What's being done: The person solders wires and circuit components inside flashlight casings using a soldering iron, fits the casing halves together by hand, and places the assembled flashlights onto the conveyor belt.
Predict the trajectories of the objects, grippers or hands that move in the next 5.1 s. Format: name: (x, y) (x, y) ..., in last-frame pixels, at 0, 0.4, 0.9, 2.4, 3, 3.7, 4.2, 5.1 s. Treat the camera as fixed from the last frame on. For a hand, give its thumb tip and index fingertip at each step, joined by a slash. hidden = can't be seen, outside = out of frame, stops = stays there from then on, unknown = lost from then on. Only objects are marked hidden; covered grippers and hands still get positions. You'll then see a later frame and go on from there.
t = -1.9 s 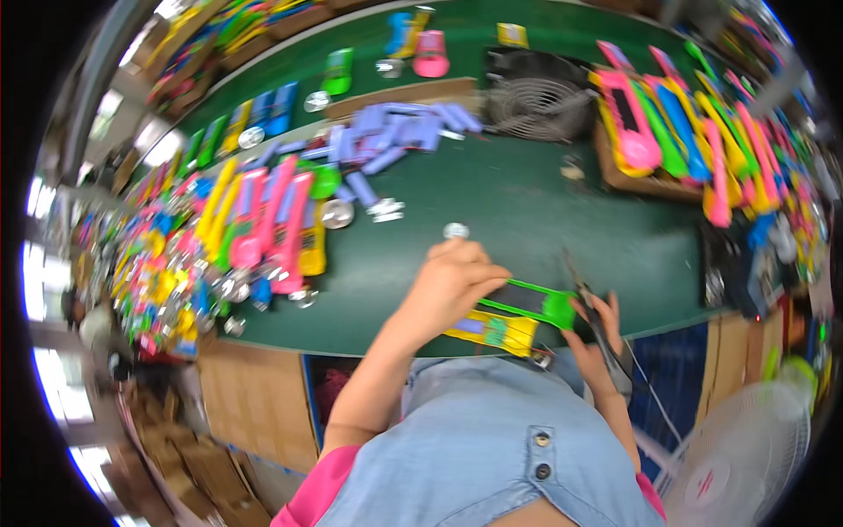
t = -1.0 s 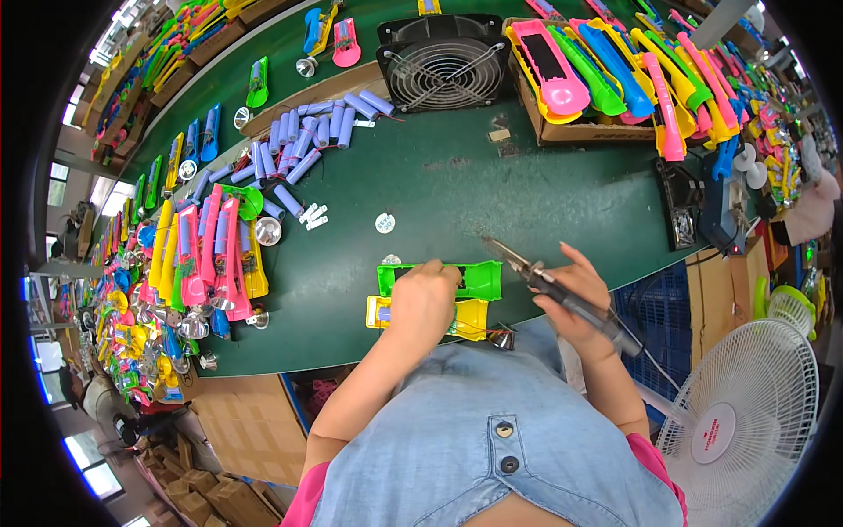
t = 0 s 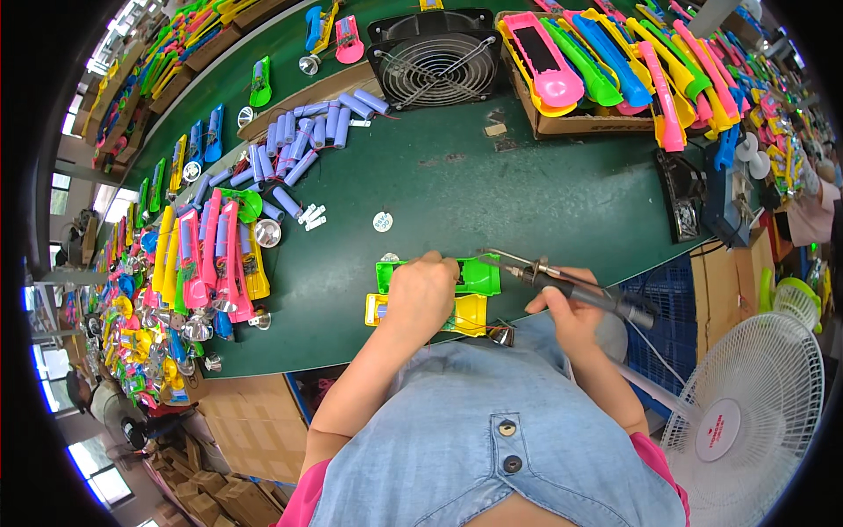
soldering iron: (566, 285) (492, 297) (506, 260) (547, 308) (555, 310) (556, 313) stops
green casing half with solar panel: (439, 275) (439, 274) (436, 249) (441, 243) stops
yellow casing half with battery and circuit: (425, 314) (425, 314) (437, 287) stops
left hand: (449, 276)/(447, 277) (448, 277)/(447, 275) (449, 316)/(456, 306) (446, 297)/(442, 294) (445, 295)/(442, 287) (440, 314)/(443, 304) (449, 308)/(457, 294) (448, 308)/(458, 296)
right hand: (538, 290)/(543, 274) (469, 336)/(487, 270) (484, 298)/(491, 232) (530, 310)/(533, 292) (536, 313)/(541, 295) (532, 314)/(539, 297) (532, 319)/(539, 304) (531, 317)/(536, 303)

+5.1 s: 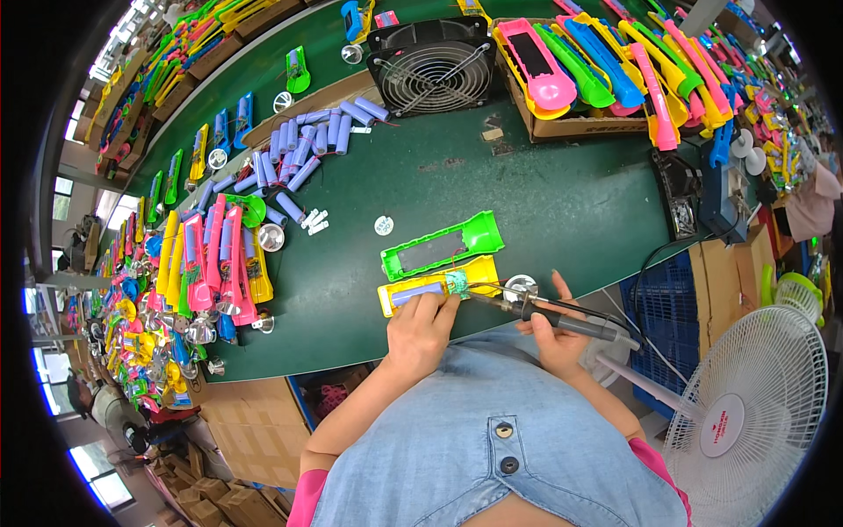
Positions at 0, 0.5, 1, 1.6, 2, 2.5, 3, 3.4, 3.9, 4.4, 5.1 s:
soldering iron: (551, 318) (601, 287) (611, 258) (606, 272) (609, 272) (674, 192) (702, 153) (687, 159) (528, 297) (522, 268) (518, 265)
green casing half with solar panel: (441, 245) (443, 243) (431, 250) (257, 49) (287, 53) stops
yellow casing half with battery and circuit: (439, 286) (441, 286) (453, 269) (277, 49) (302, 54) stops
blue casing half with battery and circuit: (244, 120) (244, 120) (244, 120) (244, 120) (266, 116) (212, 104) (429, 289) (431, 295) (436, 306) stops
pink casing half with solar panel: (655, 96) (655, 96) (655, 96) (655, 96) (655, 96) (655, 96) (655, 96) (665, 106) (469, 266) stops
left hand: (449, 310)/(457, 297) (385, 254)/(389, 232) (421, 306)/(389, 291) (279, 76)/(258, 81) (267, 100)/(258, 94) (192, 100)/(178, 96) (392, 285)/(384, 279) (452, 307)/(462, 291) (406, 260)/(408, 254) (422, 266)/(424, 266) (421, 262)/(419, 265)
right hand: (530, 318)/(535, 304) (586, 280)/(595, 267) (597, 241)/(604, 227) (598, 260)/(603, 249) (600, 263)/(608, 251) (662, 182)/(682, 169) (678, 132)/(705, 118) (675, 138)/(696, 123) (529, 293)/(517, 281) (512, 267)/(510, 260) (502, 267)/(499, 259)

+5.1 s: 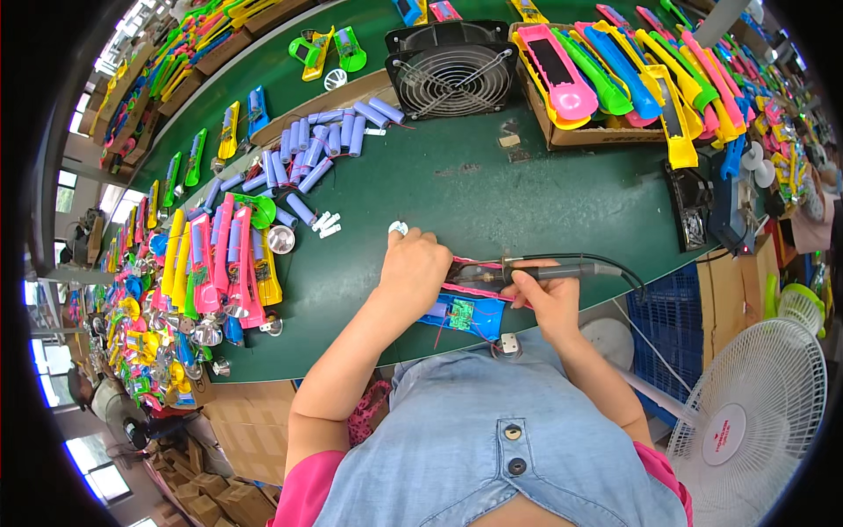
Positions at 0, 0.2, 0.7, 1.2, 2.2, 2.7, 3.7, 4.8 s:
soldering iron: (533, 273) (574, 289) (561, 295) (556, 291) (564, 269) (559, 309) (530, 271) (569, 313)
blue casing half with battery and circuit: (450, 314) (450, 314) (450, 314) (443, 309) (442, 308) (442, 308) (462, 283) (459, 284)
pink casing half with solar panel: (479, 278) (486, 279) (487, 280) (479, 277) (455, 272) (454, 273) (461, 245) (461, 245)
left hand: (435, 267)/(433, 270) (428, 268)/(433, 269) (438, 271)/(434, 272) (481, 315)/(491, 302) (466, 276)/(465, 274) (462, 275)/(462, 275) (463, 310)/(472, 303) (467, 299)/(464, 298)
right hand: (517, 275)/(514, 266) (551, 287)/(557, 267) (529, 311)/(553, 275) (524, 303)/(544, 264) (544, 272)/(543, 265) (528, 313)/(537, 288) (505, 302)/(519, 238) (550, 311)/(553, 295)

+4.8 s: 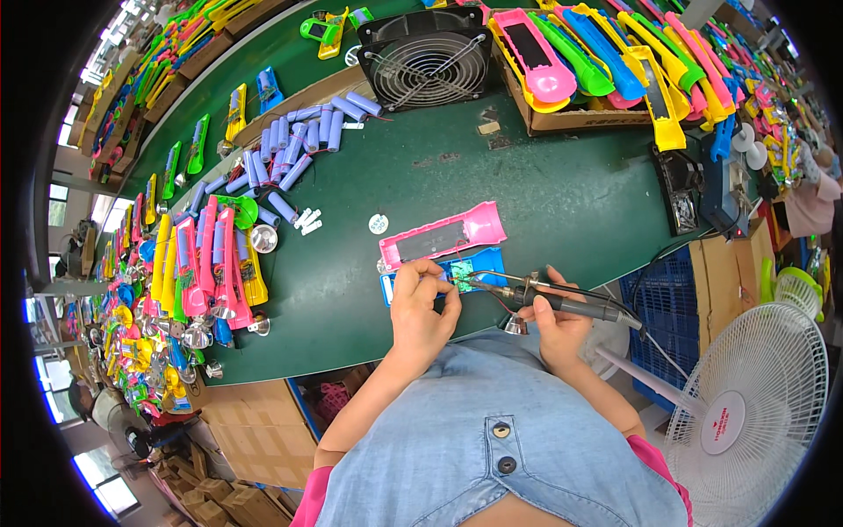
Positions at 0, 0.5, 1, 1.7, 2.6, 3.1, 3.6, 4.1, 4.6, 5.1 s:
soldering iron: (556, 302) (569, 308) (565, 310) (562, 312) (562, 314) (558, 311) (557, 312) (592, 298) (614, 270) (604, 269)
blue casing half with battery and circuit: (443, 275) (444, 275) (443, 276) (442, 275) (441, 275) (443, 274) (443, 276) (450, 270) (455, 280) (270, 46)
pink casing half with solar panel: (441, 237) (441, 237) (441, 237) (441, 237) (441, 237) (441, 237) (441, 237) (446, 228) (442, 264) (249, 51)
left hand: (451, 291)/(447, 290) (448, 286)/(445, 284) (393, 334)/(403, 319) (448, 305)/(455, 284) (451, 302)/(456, 289) (450, 306)/(457, 292) (451, 307)/(458, 291) (429, 268)/(434, 250) (420, 307)/(407, 293) (246, 91)/(225, 86)
right hand: (536, 300)/(539, 284) (544, 305)/(551, 287) (541, 307)/(547, 293) (540, 311)/(546, 293) (539, 313)/(546, 298) (534, 311)/(540, 297) (533, 307)/(538, 295) (574, 295)/(583, 278) (598, 257)/(606, 244) (595, 256)/(603, 242)

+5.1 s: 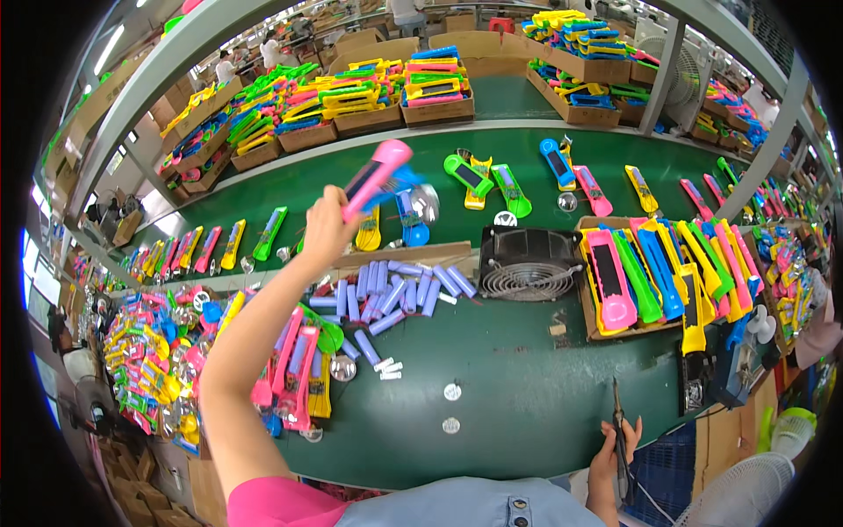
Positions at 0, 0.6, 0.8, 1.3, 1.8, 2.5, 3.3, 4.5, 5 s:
soldering iron: (619, 441) (617, 437) (611, 445) (688, 342) (681, 414) (696, 350) (566, 467) (564, 434) (575, 442)
blue casing half with battery and circuit: (393, 184) (384, 201) stops
pink casing half with solar panel: (371, 178) (372, 200) stops
yellow casing half with battery and circuit: (369, 227) (380, 225) (359, 197) (475, 442) (471, 450) (479, 452) (473, 458) stops
yellow casing half with solar panel: (692, 308) (692, 308) (692, 308) (695, 294) (668, 379) (656, 390) stops
blue casing half with solar panel: (661, 273) (661, 273) (661, 273) (661, 273) (661, 273) (675, 299) (512, 440) (506, 440) (517, 443)
left hand: (358, 216)/(341, 202) (377, 218)/(384, 211) (348, 187)/(356, 169) (475, 462)/(491, 425) (515, 447)/(533, 433) (490, 432)/(496, 427) (463, 427)/(465, 426) stops
right hand: (614, 431)/(623, 421) (609, 430)/(618, 424) (603, 438)/(603, 431) (687, 332)/(699, 320) (671, 413)/(686, 408) (690, 326)/(707, 310) (547, 463)/(553, 453) (546, 437)/(546, 427) (552, 457)/(574, 431)

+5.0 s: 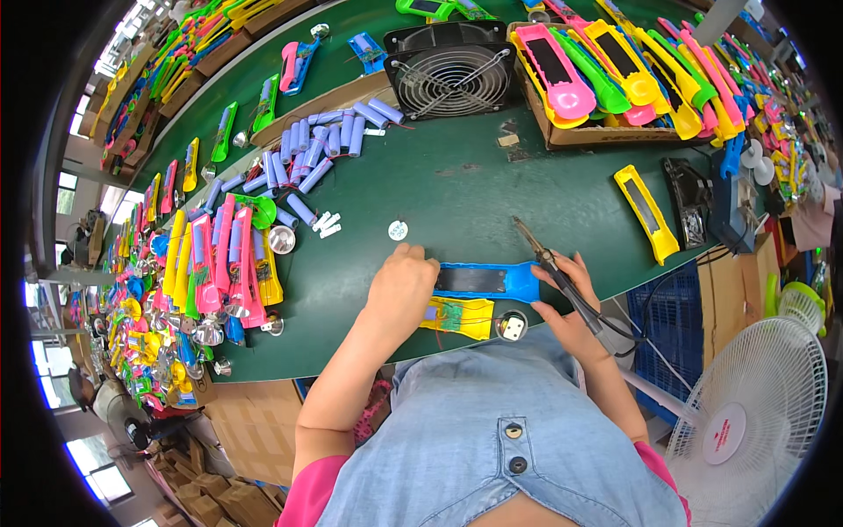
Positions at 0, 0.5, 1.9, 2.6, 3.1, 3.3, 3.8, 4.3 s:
soldering iron: (560, 279) (563, 284) (558, 267) (497, 300) (509, 280) (518, 271) (552, 312) (566, 313)
yellow casing half with battery and circuit: (444, 315) (433, 312) (434, 310) (434, 306) (447, 292) (450, 284) stops
blue casing half with solar panel: (479, 281) (484, 279) (453, 272) (458, 264) (457, 245) stops
left hand: (421, 280)/(426, 277) (463, 316)/(470, 299) (457, 275)/(457, 276) (458, 275)/(456, 275) (439, 326)/(457, 311) (462, 306)/(463, 297) (467, 304)/(465, 297) (456, 297)/(450, 294)
right hand: (536, 302)/(554, 264) (534, 304)/(551, 263) (539, 272)/(538, 262) (479, 336)/(493, 276) (490, 309)/(497, 257) (490, 300)/(493, 241) (527, 318)/(541, 297) (546, 312)/(553, 299)

